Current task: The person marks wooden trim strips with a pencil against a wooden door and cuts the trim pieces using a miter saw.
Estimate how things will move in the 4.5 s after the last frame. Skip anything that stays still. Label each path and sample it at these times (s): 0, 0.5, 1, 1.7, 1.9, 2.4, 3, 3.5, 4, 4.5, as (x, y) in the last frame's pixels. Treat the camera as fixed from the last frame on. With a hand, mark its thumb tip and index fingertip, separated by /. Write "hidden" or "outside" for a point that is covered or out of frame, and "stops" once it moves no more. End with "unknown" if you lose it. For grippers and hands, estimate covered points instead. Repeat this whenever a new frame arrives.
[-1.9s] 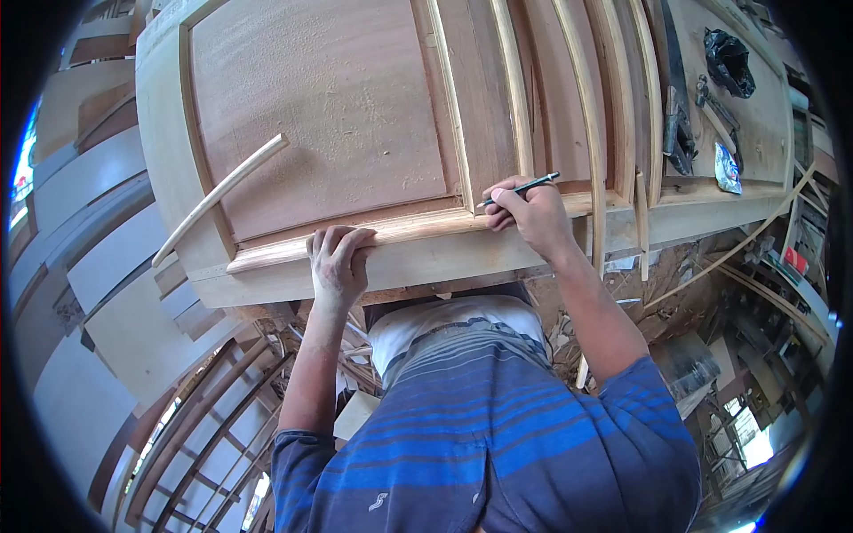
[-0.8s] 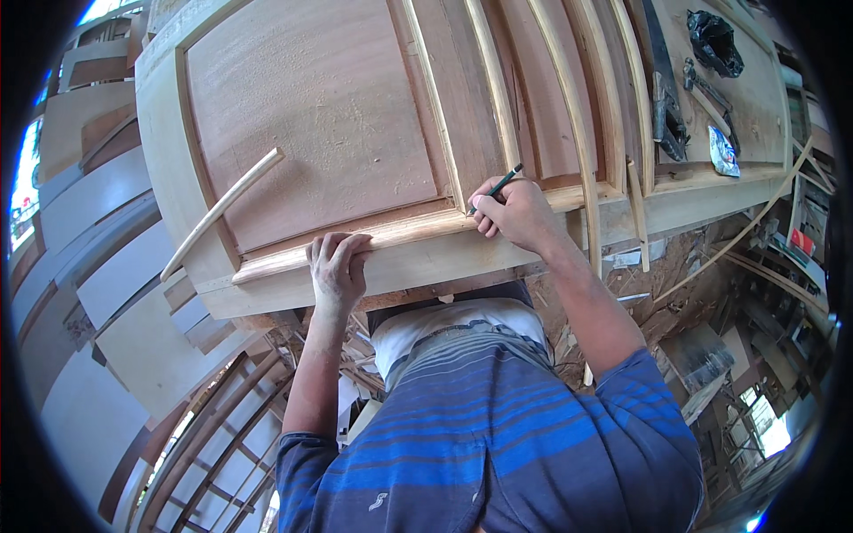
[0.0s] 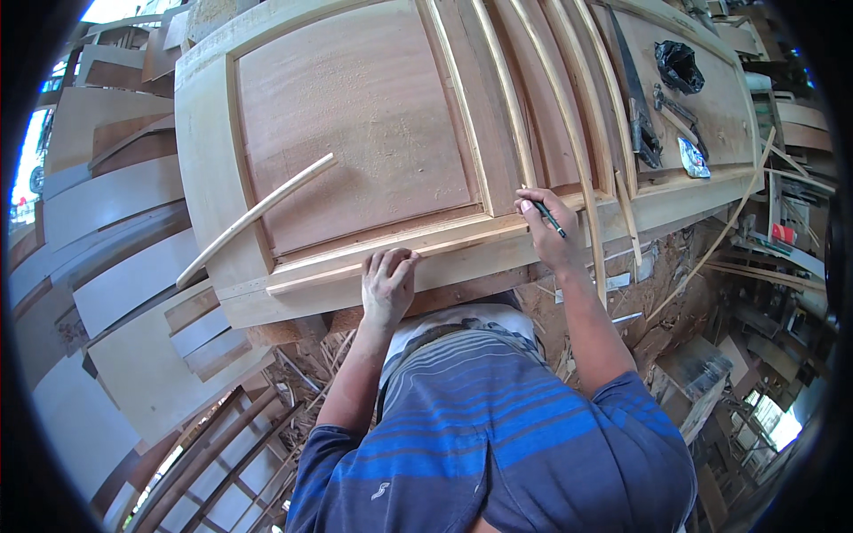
dark green pencil: (546, 216) (311, 231) (358, 210) (508, 320) (504, 326) (497, 326) (493, 329) (519, 308) (499, 272) (495, 271)
wooden trim strip: (437, 248) (369, 275) (310, 282) (378, 284) (370, 290) (380, 287) stops
wooden trim strip: (252, 216) (252, 216) (286, 184) (470, 211) (470, 223) (464, 233) (465, 235) (469, 259) (462, 255) (459, 253)
left hand: (413, 263)/(415, 259) (398, 276)/(399, 264) (326, 279)/(330, 267) (394, 277)/(398, 262) (443, 261)/(442, 223) (478, 274)/(457, 204) (478, 274)/(458, 201) (474, 276)/(452, 201) (470, 277)/(452, 201) (465, 273)/(449, 202)
right hand: (527, 203)/(522, 193) (296, 221)/(284, 203) (345, 211)/(340, 197) (497, 308)/(506, 294) (497, 313)/(505, 296) (489, 318)/(497, 299) (484, 319)/(493, 302) (517, 296)/(514, 280) (493, 267)/(487, 253) (490, 264)/(483, 252)

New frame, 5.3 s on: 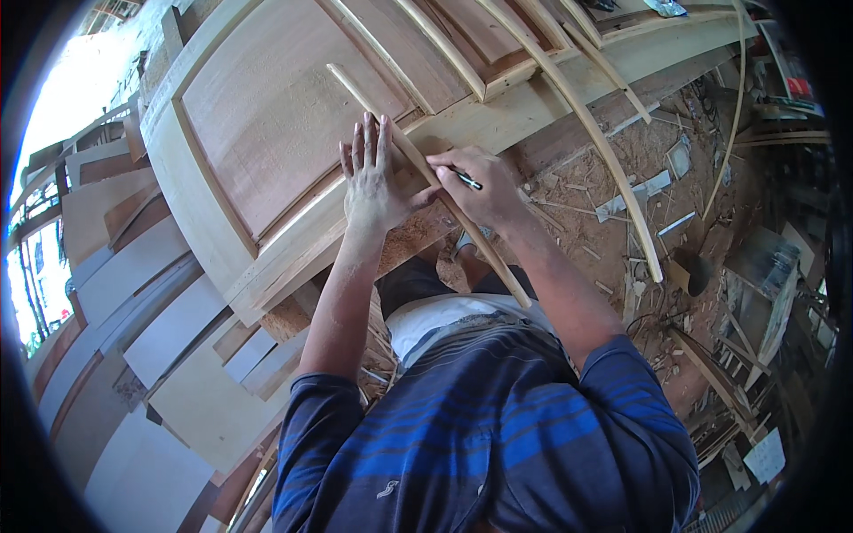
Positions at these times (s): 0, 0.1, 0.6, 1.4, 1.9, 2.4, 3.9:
dark green pencil: (461, 176) (470, 182) (431, 213) hidden hidden (497, 213) (428, 270)
wooden trim strip: (341, 229) (341, 230) (346, 228) (346, 228) (345, 230) (345, 233) (279, 373)
wooden trim strip: (428, 172) (428, 170) (424, 161) (425, 161) (424, 162) (430, 174) (286, 168)
left hand: (441, 193)/(382, 117) (442, 193)/(382, 117) (431, 190)/(384, 117) (414, 180)/(386, 115) (411, 179)/(383, 118) (444, 191)/(384, 117) (291, 341)/(275, 331)
right hand: (448, 166)/(437, 156) (453, 175)/(447, 166) (429, 215)/(422, 195) (422, 208)/(418, 184) (415, 201)/(411, 179) (468, 224)/(480, 204) (393, 276)/(397, 261)

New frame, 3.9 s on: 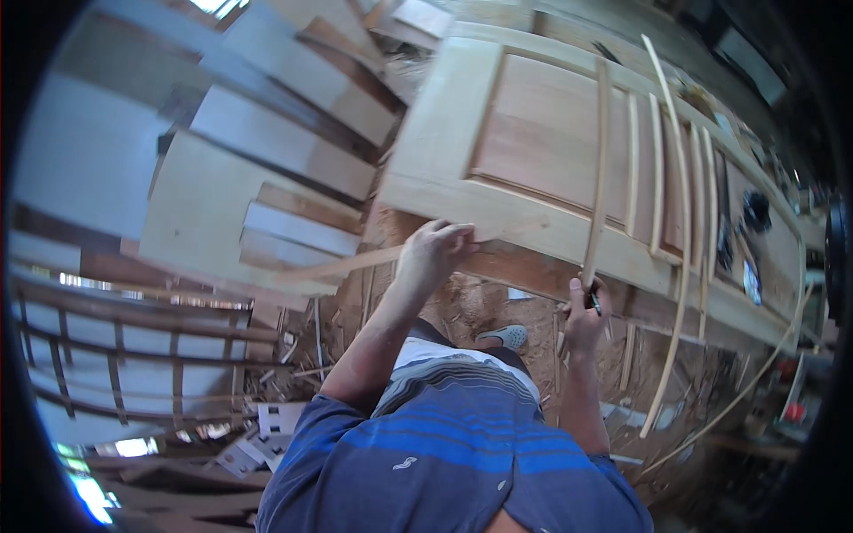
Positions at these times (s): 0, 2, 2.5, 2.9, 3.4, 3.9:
dark green pencil: (594, 297) (418, 119) (449, 51) outside outside outside
wooden trim strip: (413, 249) (283, 99) (350, 29) outside outside outside
wooden trim strip: (600, 180) (440, 64) (475, 5) outside outside outside
left hand: (470, 244)/(466, 225) (319, 88)/(315, 89) (366, 26)/(363, 28) outside outside outside
right hand: (576, 282)/(579, 279) (406, 107)/(411, 113) (440, 45)/(447, 54) outside outside outside

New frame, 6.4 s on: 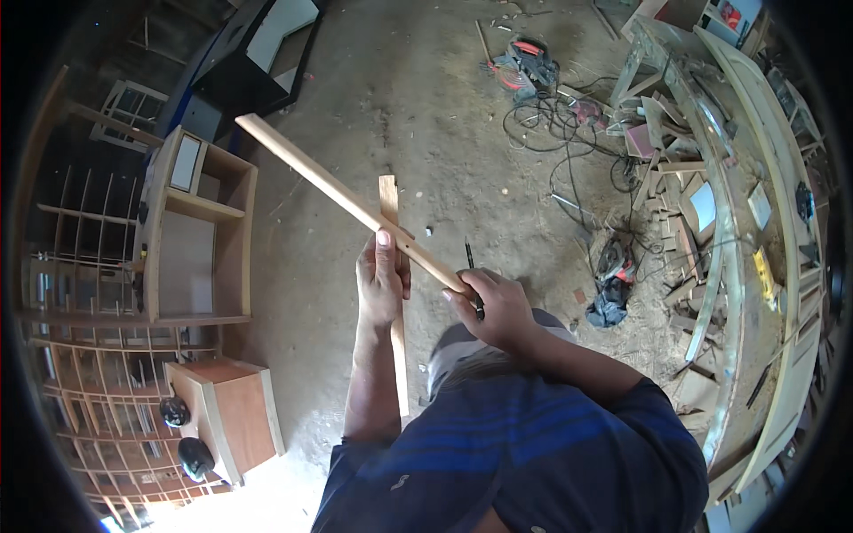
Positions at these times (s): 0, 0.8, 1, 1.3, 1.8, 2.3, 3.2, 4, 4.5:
dark green pencil: (475, 280) (368, 29) (356, 12) outside outside outside outside outside outside
wooden trim strip: (395, 293) (334, 65) (332, 40) (343, 11) outside outside outside outside outside
wooden trim strip: (365, 215) (343, 37) (341, 17) outside outside outside outside outside outside
left hand: (380, 228)/(411, 236) (340, 36)/(355, 53) (338, 15)/(352, 30) outside/(362, 3) outside outside outside outside outside
right hand: (452, 297)/(462, 280) (359, 37)/(363, 27) (350, 16)/(353, 7) outside outside outside outside outside outside

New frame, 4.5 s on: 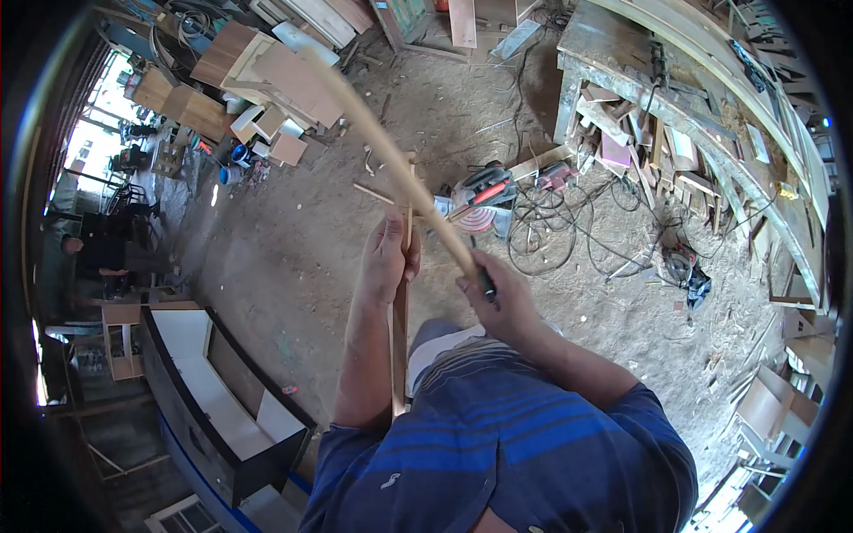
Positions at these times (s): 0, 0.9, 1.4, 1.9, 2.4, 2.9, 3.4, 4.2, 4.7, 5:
dark green pencil: (482, 273) (384, 191) (417, 202) (454, 214) (495, 229) (504, 254) (475, 196) (463, 189) (460, 191) (445, 185)
wooden trim strip: (401, 286) (350, 152) (354, 154) (391, 155) (511, 199) (496, 210) (432, 132) (417, 143) (419, 144) (412, 138)
wooden trim strip: (407, 180) (376, 155) (401, 126) (416, 105) (389, 75) (380, 120) (380, 140) (379, 159) stops
left hand: (389, 206)/(422, 218) (367, 146)/(367, 127) (388, 136)/(392, 136) (402, 120)/(406, 124) (386, 89)/(401, 100) (375, 69)/(389, 71) (392, 113)/(422, 100) (398, 131)/(426, 142) (403, 131)/(435, 138) (398, 122)/(431, 133)
right hand: (461, 287)/(471, 252) (409, 166)/(388, 188) (390, 175)/(391, 174) (372, 183)/(379, 187) (468, 212)/(473, 215) (471, 246)/(481, 253) (421, 190)/(445, 173) (422, 187)/(437, 163) (421, 185)/(436, 166) (408, 185)/(429, 156)

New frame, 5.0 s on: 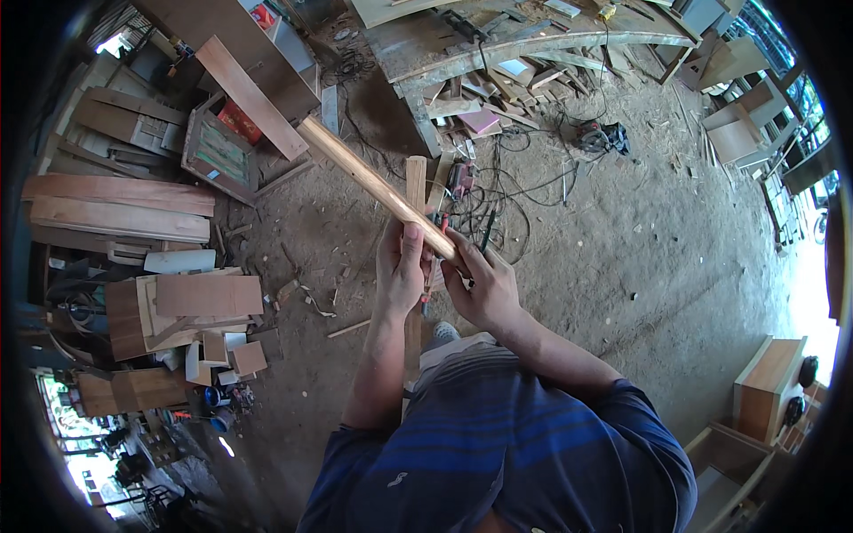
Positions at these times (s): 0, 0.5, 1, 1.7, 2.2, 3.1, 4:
dark green pencil: (485, 237) (480, 238) (474, 236) (464, 245) (479, 237) (435, 257) (431, 256)
wooden trim strip: (424, 228) (420, 228) (409, 235) (405, 240) stops
wooden trim strip: (413, 270) (409, 271) (397, 277) (393, 282) stops
left hand: (410, 222)/(430, 211) (406, 223)/(425, 209) (387, 225)/(410, 214) (384, 231)/(405, 218) (386, 233)/(409, 225) stops
right hand: (452, 268)/(453, 228) (450, 268)/(449, 229) (438, 273)/(438, 233) (434, 286)/(430, 243) (446, 274)/(435, 241) (438, 269)/(424, 247) (432, 263)/(420, 246)

